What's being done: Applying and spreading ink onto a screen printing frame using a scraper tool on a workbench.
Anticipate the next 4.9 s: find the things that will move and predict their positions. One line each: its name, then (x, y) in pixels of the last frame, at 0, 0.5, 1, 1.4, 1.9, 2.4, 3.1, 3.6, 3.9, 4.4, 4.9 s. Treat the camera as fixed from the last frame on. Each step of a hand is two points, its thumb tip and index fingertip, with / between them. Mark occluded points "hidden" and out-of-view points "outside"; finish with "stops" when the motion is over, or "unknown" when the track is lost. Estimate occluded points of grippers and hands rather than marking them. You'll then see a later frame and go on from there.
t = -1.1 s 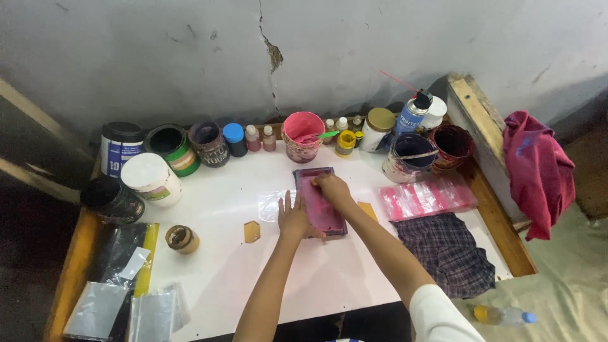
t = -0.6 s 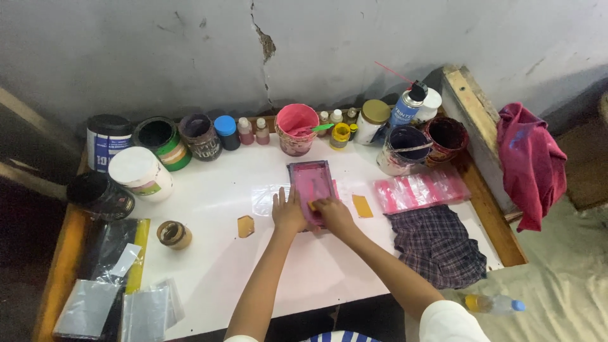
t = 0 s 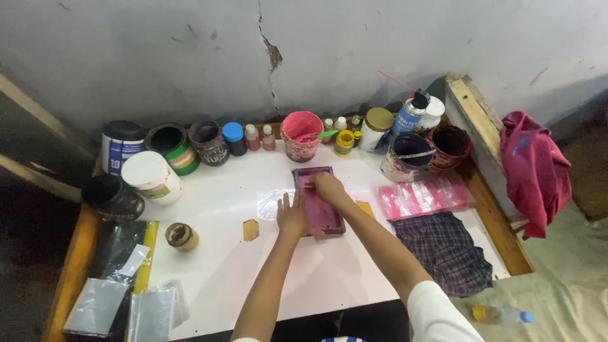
small yellow scraper: (311, 183) (308, 203) (314, 183) (318, 199) (314, 204) (312, 195) (309, 182) (311, 192) (313, 211) (314, 184) (314, 198)
right hand: (314, 184)/(309, 185) (315, 206)/(309, 206) (318, 185)/(313, 184) (324, 201)/(316, 199) (314, 209)/(316, 209) (308, 198)/(314, 202) (308, 180)/(315, 184) (320, 195)/(310, 191) (320, 219)/(314, 212) (319, 185)/(312, 186) (319, 200)/(313, 199)

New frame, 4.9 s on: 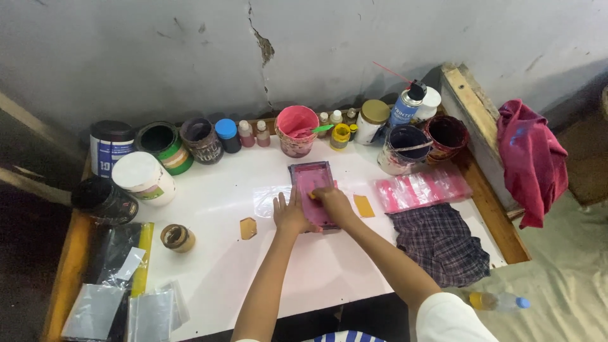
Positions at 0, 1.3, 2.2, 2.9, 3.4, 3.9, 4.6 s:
small yellow scraper: (313, 195) (316, 208) (318, 216) (313, 202) (309, 192) (311, 189) (316, 192)
left hand: (318, 229)/(298, 192) (312, 227)/(298, 192) (329, 230)/(300, 201) (325, 234)/(300, 201) (331, 229)/(299, 201) stops
right hand: (317, 197)/(311, 196) (322, 211)/(315, 209) (327, 221)/(319, 217) (309, 207)/(312, 209) (309, 197)/(314, 194) (319, 191)/(308, 188) (323, 198)/(319, 194)

